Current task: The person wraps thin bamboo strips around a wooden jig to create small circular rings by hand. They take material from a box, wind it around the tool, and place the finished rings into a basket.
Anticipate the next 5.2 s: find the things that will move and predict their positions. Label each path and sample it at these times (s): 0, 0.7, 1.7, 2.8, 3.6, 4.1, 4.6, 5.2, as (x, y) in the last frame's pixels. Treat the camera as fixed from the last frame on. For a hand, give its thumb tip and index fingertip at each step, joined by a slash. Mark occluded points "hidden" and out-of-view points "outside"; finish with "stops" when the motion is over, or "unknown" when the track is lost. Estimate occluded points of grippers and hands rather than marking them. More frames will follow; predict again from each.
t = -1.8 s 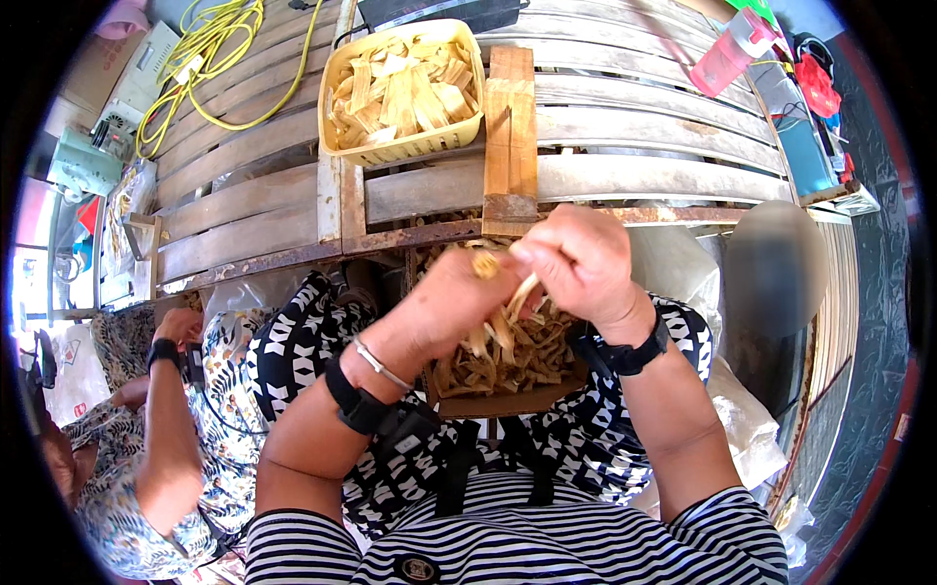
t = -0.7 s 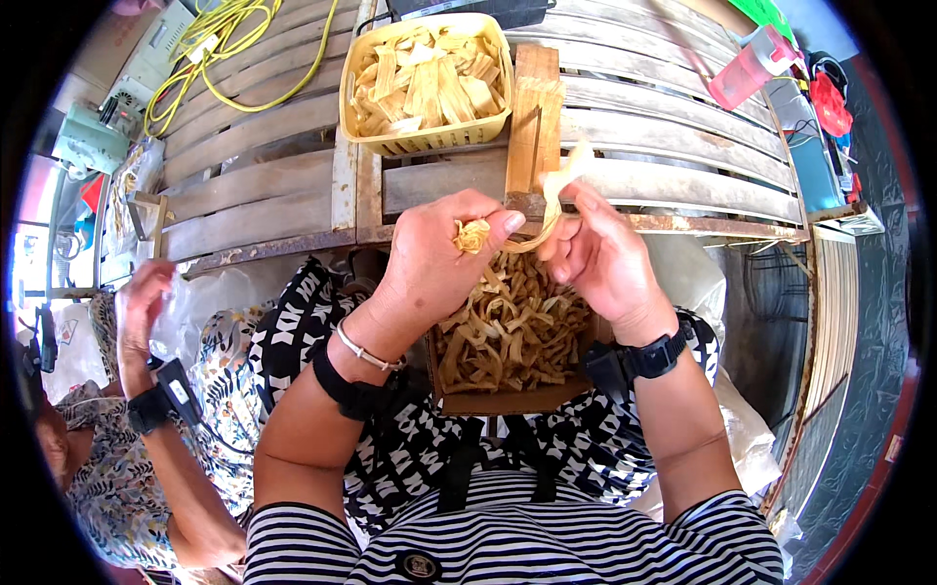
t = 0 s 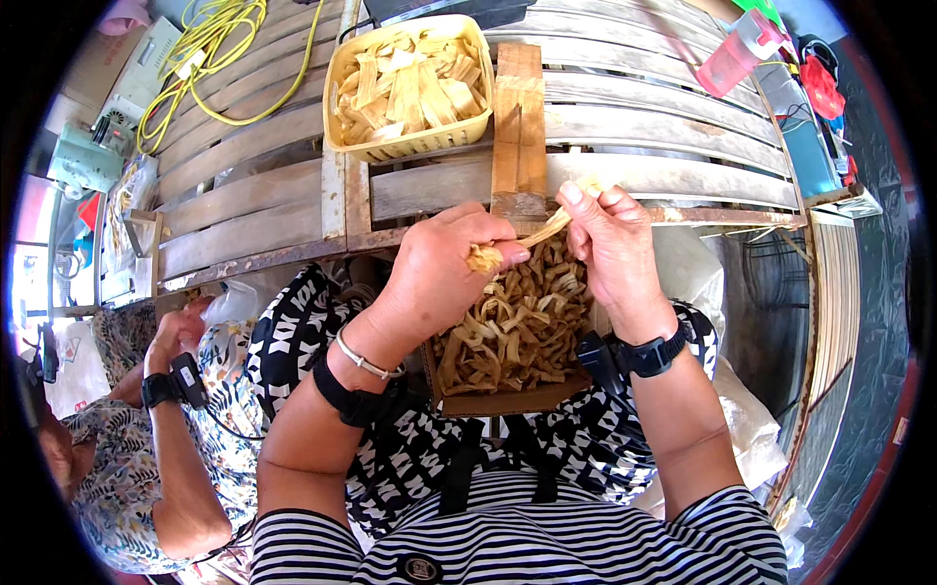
pale yellow knotted strip: (542, 233) (500, 226) (534, 293) (494, 257) (491, 217) (494, 232) (492, 187) (499, 177)
left hand: (525, 246)/(504, 238) (472, 197)/(474, 221) (530, 296)/(549, 271) (500, 243)/(500, 240) (448, 180)/(456, 178) (488, 221)/(488, 213) (482, 173)/(486, 176) (500, 173)/(491, 168)
right hand: (566, 192)/(560, 194) (546, 214)/(541, 237) (521, 283)/(522, 287) (526, 239)/(501, 244) (541, 231)/(530, 227) (531, 235)/(519, 269) (527, 190)/(526, 189) (526, 183)/(526, 179)

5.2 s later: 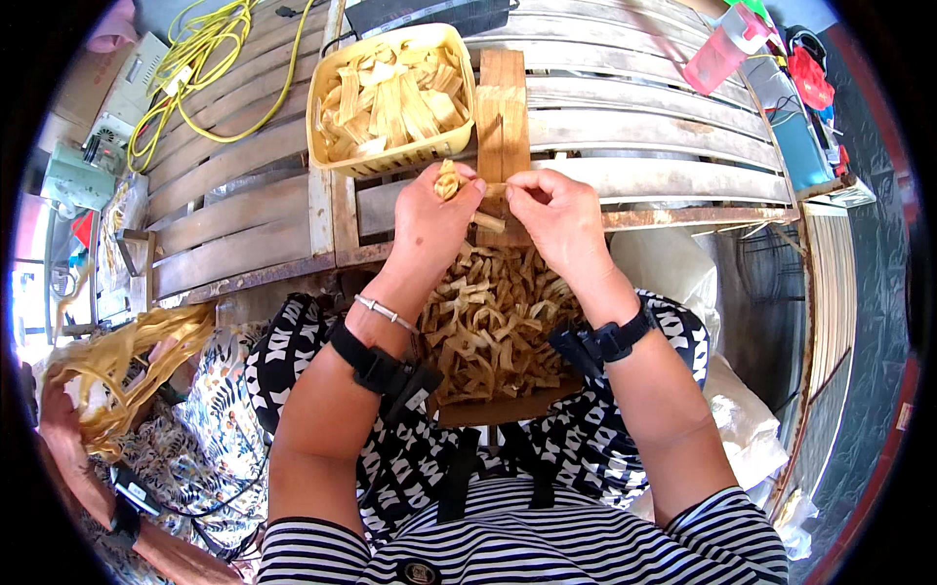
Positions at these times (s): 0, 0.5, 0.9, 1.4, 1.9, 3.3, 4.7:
pale yellow knotted strip: (483, 189) (447, 180) (525, 298) hidden hidden hidden hidden
long pale yellow strip: hidden hidden hidden hidden (447, 365) (572, 278) (510, 285)
left hand: (484, 185)/(476, 180) (463, 181)/(454, 176) (579, 314)/(561, 246) (442, 167)/(450, 163) (403, 150)/(412, 146) (533, 323)/(563, 301) (478, 266)/(502, 256)
right hand: (511, 193)/(510, 189) (535, 172)/(535, 165) (583, 163)/(581, 153) (535, 206)/(527, 194) (475, 373)/(463, 370) (603, 247)/(610, 257) (514, 257)/(510, 264)

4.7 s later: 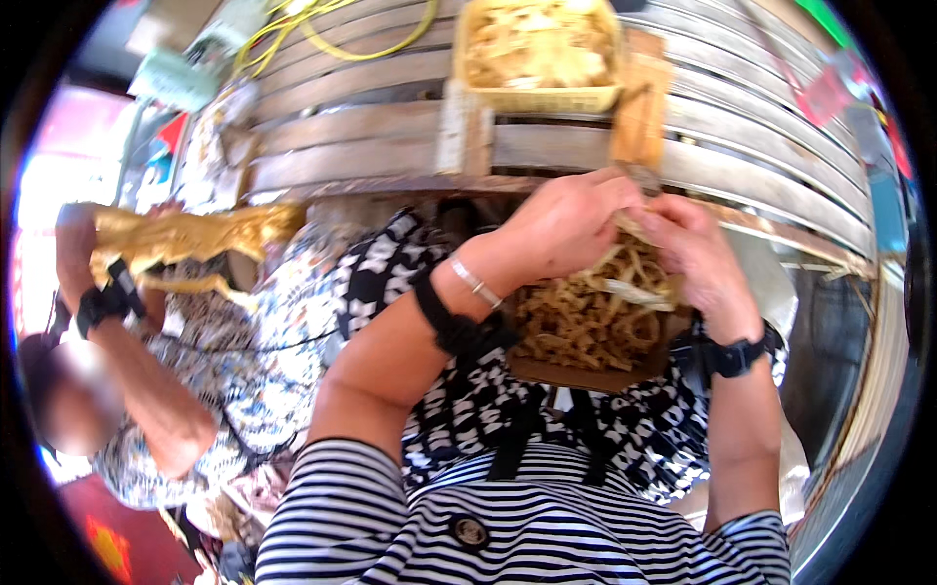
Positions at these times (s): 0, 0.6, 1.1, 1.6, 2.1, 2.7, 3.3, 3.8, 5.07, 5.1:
long pale yellow strip: (632, 241) (658, 307) (657, 280) (630, 261) (632, 222) (642, 167) (629, 218) (663, 250) (626, 220) (628, 215)
left hand: (608, 214)/(634, 210) (679, 355)/(679, 358) (645, 281)/(641, 263) (616, 250)/(613, 246) (604, 176)/(612, 178) (630, 162)/(620, 156) (631, 203)/(641, 216) (635, 255)/(623, 242) (621, 200)/(617, 192) (616, 191)/(611, 187)
right hand: (641, 216)/(633, 224) (664, 253)/(679, 268) (627, 263)/(613, 255) (623, 238)/(632, 246) (665, 216)/(650, 269) (666, 170)/(670, 178) (643, 205)/(636, 191) (658, 235)/(642, 237) (643, 214)/(640, 239) (648, 212)/(647, 236)

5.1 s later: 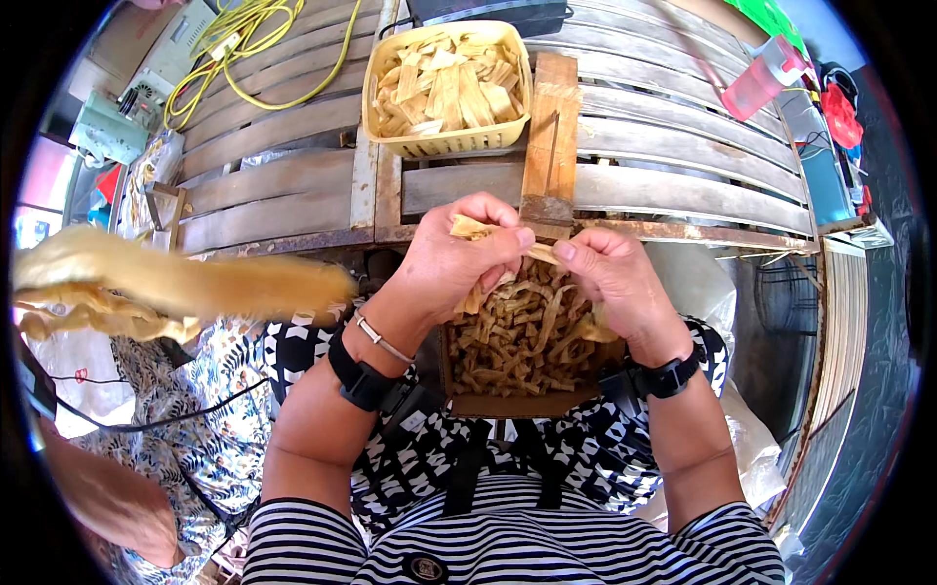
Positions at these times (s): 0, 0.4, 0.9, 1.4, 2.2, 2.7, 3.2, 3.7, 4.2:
long pale yellow strip: (540, 253) (571, 180) (560, 318) (555, 290) (527, 261) (538, 269) (553, 181) (560, 303) (567, 283)
left hand: (524, 233)/(520, 228) (505, 181)/(498, 180) (563, 305)/(558, 331) (533, 289)/(531, 281) (504, 231)/(516, 227) (531, 256)/(524, 251) (515, 176)/(498, 175) (574, 293)/(560, 313) (542, 287)/(537, 281)
right hand: (561, 246)/(563, 268) (582, 178)/(596, 176) (560, 248)/(553, 235) (534, 279)/(534, 296) (561, 250)/(549, 302) (553, 252)/(555, 288) (566, 173)/(581, 176) (564, 227)/(557, 213) (549, 274)/(535, 275)

